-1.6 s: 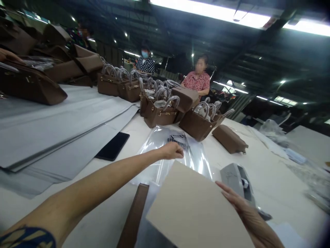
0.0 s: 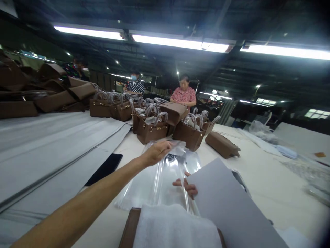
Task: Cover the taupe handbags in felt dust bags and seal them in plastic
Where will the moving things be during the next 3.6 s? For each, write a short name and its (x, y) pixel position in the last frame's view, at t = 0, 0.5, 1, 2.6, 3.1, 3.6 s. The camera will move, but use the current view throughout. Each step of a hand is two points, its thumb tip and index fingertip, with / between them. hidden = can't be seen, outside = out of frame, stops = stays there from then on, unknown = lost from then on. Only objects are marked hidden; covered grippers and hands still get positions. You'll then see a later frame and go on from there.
tan and white cardboard sheet: hidden (229, 211) (221, 193) (215, 188) (206, 177) (198, 187)
left hand: (170, 151)/(170, 153) (170, 190)/(170, 193) (171, 185)/(174, 190) (170, 174)/(178, 162) (172, 182)/(180, 167) (170, 177)/(183, 165)

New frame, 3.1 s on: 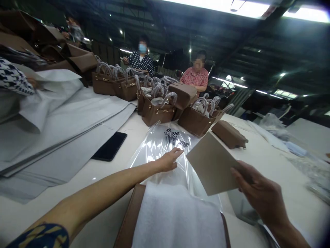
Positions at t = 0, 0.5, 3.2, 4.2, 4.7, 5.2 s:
clear plastic bag with black logo: (170, 155) (171, 156) (182, 159) (179, 164) stops
tan and white cardboard sheet: (214, 164) (203, 172) (183, 151) (179, 151) stops
white cardboard sheet: (298, 238) (298, 238) (298, 238) outside outside (185, 223)
left hand: (175, 164)/(185, 151) (174, 159)/(189, 149) (170, 165)/(190, 167) (151, 170)/(157, 161) (142, 183)/(154, 167) (155, 190)/(166, 174)
right hand: (234, 174)/(236, 162) (223, 165)/(222, 163) unknown

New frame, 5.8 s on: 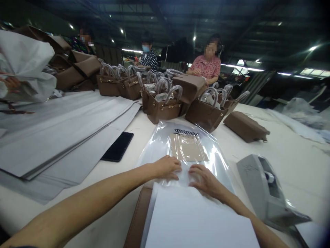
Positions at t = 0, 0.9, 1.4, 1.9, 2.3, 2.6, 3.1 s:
clear plastic bag with black logo: (185, 157) (183, 158) (182, 158) (183, 160) (183, 161) (184, 159) (188, 164)
tan and white cardboard sheet: (188, 147) (186, 146) (185, 148) (185, 147) (184, 151) (183, 151) (188, 158)
left hand: (179, 180)/(183, 172) (183, 159)/(180, 159) (167, 155)/(169, 157) (149, 149)/(151, 144) (157, 152)/(156, 146) (161, 152)/(162, 153) (161, 155)/(167, 152)
right hand: (190, 181)/(188, 173) (189, 157)/(193, 164) (195, 168)/(195, 168) (237, 184)/(238, 185) (235, 185)/(241, 187) (234, 183)/(236, 189) (243, 194)/(238, 201)

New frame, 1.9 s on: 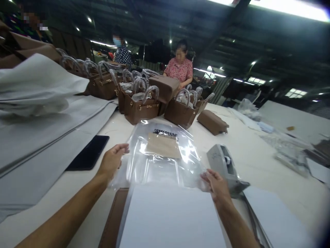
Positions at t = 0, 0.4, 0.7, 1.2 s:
tan and white cardboard sheet: (163, 145) (162, 149) (161, 149) (165, 155)
left hand: (126, 151)/(128, 146) (134, 152)/(133, 147) (138, 153)/(140, 154) (137, 155)/(144, 151)
right hand: (205, 171)/(207, 171) (204, 172)/(208, 172) (203, 170)/(205, 175) (208, 177)/(205, 184)

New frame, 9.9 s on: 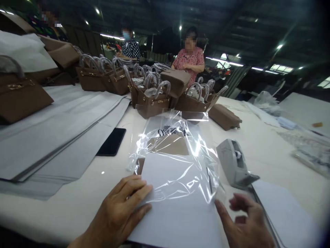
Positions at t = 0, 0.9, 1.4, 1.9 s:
white cardboard sheet: (176, 201) (173, 197) (179, 183) (188, 162)
taupe handbag with white foam wrap: (140, 169) (133, 191) (139, 190) (183, 193)
left hand: (146, 201)/(153, 188) (121, 205)/(124, 203) (128, 198)/(132, 192) (132, 168)/(135, 174)

